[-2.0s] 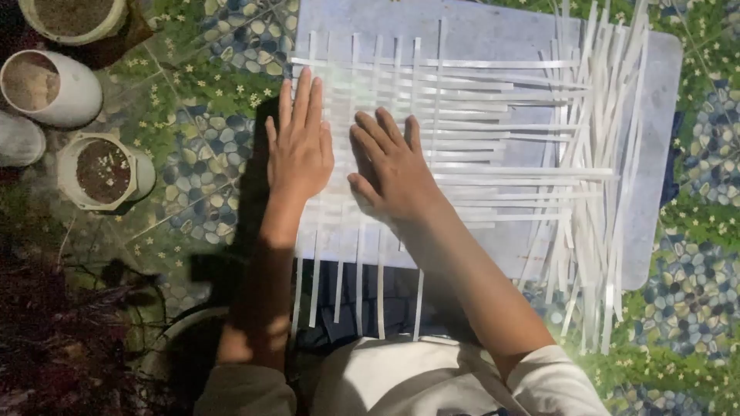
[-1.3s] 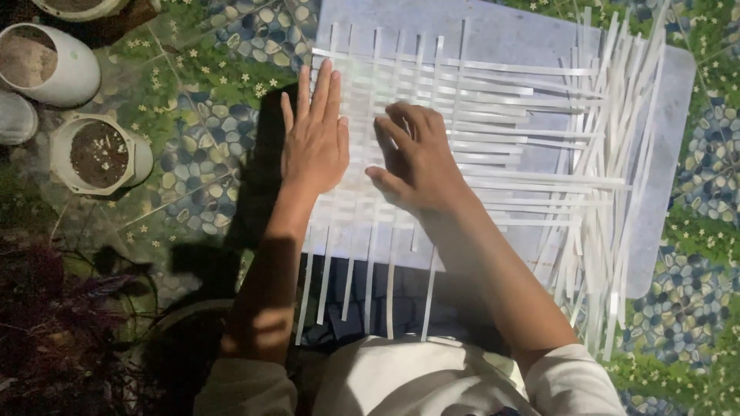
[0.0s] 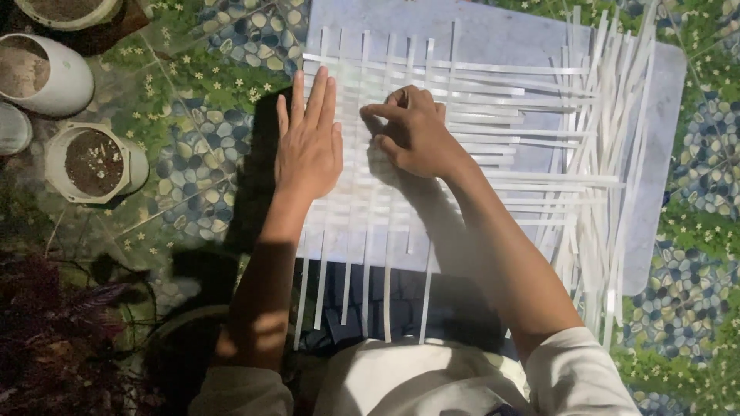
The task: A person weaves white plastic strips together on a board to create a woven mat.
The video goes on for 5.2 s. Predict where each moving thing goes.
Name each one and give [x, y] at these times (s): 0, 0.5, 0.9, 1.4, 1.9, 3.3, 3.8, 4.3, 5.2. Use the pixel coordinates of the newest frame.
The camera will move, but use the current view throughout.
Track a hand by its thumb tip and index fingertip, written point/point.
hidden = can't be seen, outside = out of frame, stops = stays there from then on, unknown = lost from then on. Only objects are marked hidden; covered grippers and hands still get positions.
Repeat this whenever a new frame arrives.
right hand: [384, 143]/[367, 114] [399, 149]/[393, 112] [398, 149]/[387, 113] [400, 153]/[382, 116] [417, 156]/[409, 126] [443, 160]/[428, 131] [444, 157]/[434, 130] [441, 155]/[433, 130] [425, 197]/[418, 133]

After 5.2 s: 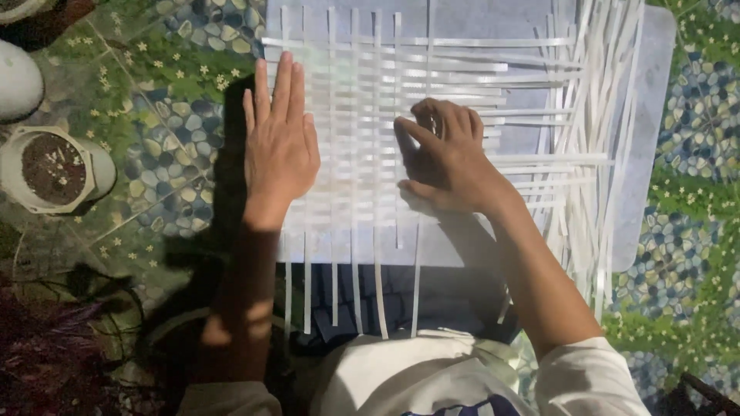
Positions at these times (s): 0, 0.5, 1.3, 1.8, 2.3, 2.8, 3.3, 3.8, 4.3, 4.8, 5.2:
right hand: [409, 191]/[396, 124] [401, 187]/[393, 122] [418, 177]/[421, 113] [592, 112]/[628, 80] [608, 129]/[618, 118] [604, 194]/[632, 182] [530, 284]/[551, 262] [456, 181]/[452, 149] [438, 168]/[447, 130] [461, 109]/[467, 70] [454, 102]/[454, 64]

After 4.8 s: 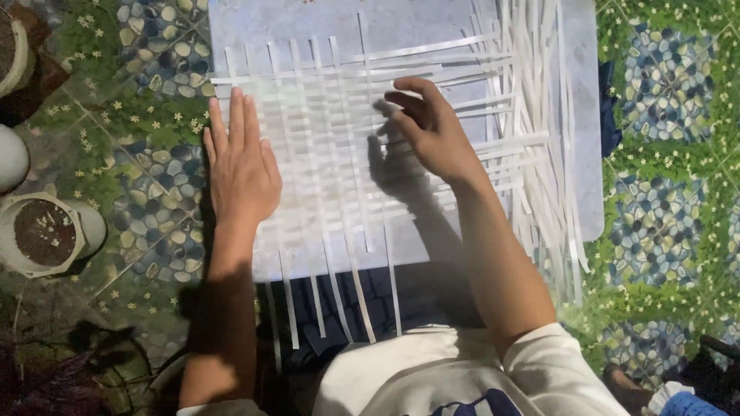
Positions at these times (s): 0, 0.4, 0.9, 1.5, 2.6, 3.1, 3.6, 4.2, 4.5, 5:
white plastic strip: hidden hidden hidden hidden hidden hidden hidden hidden [544, 214] [603, 215]
left hand: [262, 141]/[248, 97] [264, 142]/[247, 100] [262, 145]/[244, 101] [262, 143]/[245, 100] [262, 144]/[244, 99] [260, 143]/[244, 100] [262, 139]/[247, 95] [261, 141]/[246, 100] [307, 161]/[281, 113] [340, 177]/[320, 132]
right hand: [394, 119]/[394, 84] [390, 114]/[385, 81] [381, 109]/[373, 92] [382, 108]/[373, 101] [373, 182]/[374, 146] [376, 181]/[374, 146] [426, 168]/[429, 134] [515, 239]/[527, 226] [543, 230]/[551, 217] [652, 259]/[667, 249]

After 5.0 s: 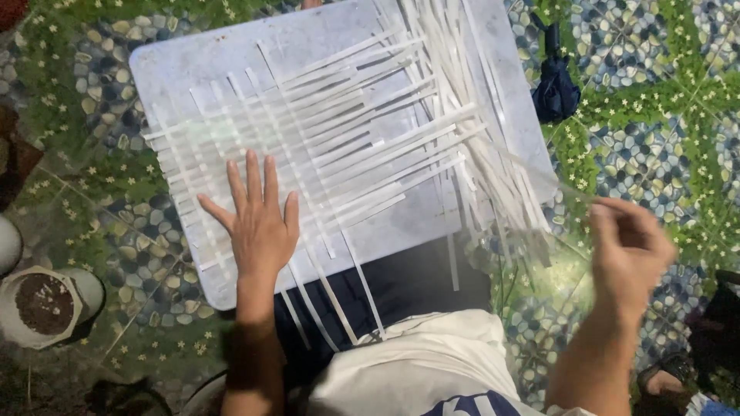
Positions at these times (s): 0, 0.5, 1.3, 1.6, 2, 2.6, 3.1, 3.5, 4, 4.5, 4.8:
white plastic strip: [543, 179] [703, 328] [459, 290] [464, 291] [449, 291] [454, 298] [447, 295] [458, 280] [456, 282] [463, 285] [465, 282]
right hand: [593, 212]/[602, 201] [715, 282]/[711, 279] [413, 205]/[411, 188] [406, 205]/[409, 195] [401, 215]/[404, 204] [412, 224]/[412, 212] [388, 220]/[390, 210] [403, 214]/[401, 214] [409, 211]/[409, 212] [413, 208]/[413, 209] [410, 204]/[415, 207]

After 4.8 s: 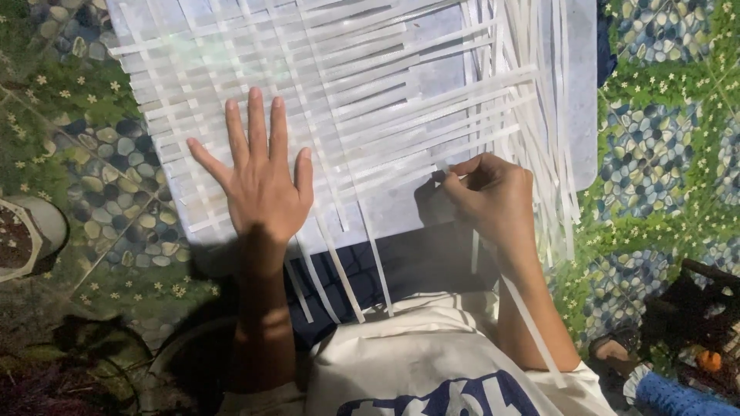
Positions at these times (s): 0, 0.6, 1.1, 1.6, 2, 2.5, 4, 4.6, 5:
white plastic strip: [504, 280] [509, 267] [462, 283] [478, 290] [472, 291] [480, 288] [434, 277] [430, 264] [427, 265]
left hand: [306, 147]/[275, 98] [306, 146]/[277, 98] [304, 148]/[277, 103] [306, 148]/[278, 103] [307, 150]/[278, 105] [311, 152]/[282, 106] [403, 233]/[392, 185] [394, 221]/[392, 185] [396, 223]/[392, 190]
right hand: [448, 177]/[453, 182] [452, 175]/[453, 179] [399, 199]/[395, 193] [406, 200]/[404, 198] [404, 195]/[402, 189] [414, 182]/[411, 171] [398, 207]/[397, 195] [412, 169]/[415, 158] [415, 169]/[425, 163]

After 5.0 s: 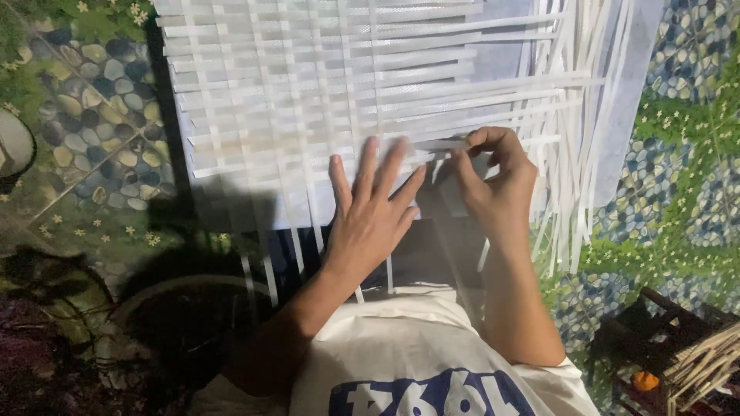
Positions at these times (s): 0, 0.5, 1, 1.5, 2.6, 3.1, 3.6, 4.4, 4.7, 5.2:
left hand: [417, 205]/[423, 168] [414, 206]/[408, 190] [414, 207]/[409, 193] [415, 201]/[403, 197] [422, 209]/[423, 180] [422, 207]/[433, 168] [423, 207]/[434, 169] [424, 207]/[417, 185] stops
right hand: [455, 151]/[469, 147] [412, 158]/[451, 125] [421, 160]/[441, 141] [419, 156]/[431, 135] [426, 138]/[460, 124] [469, 132]/[477, 121] [475, 139]/[496, 123] [430, 133]/[445, 123] [419, 138]/[444, 127] [431, 141]/[444, 130]

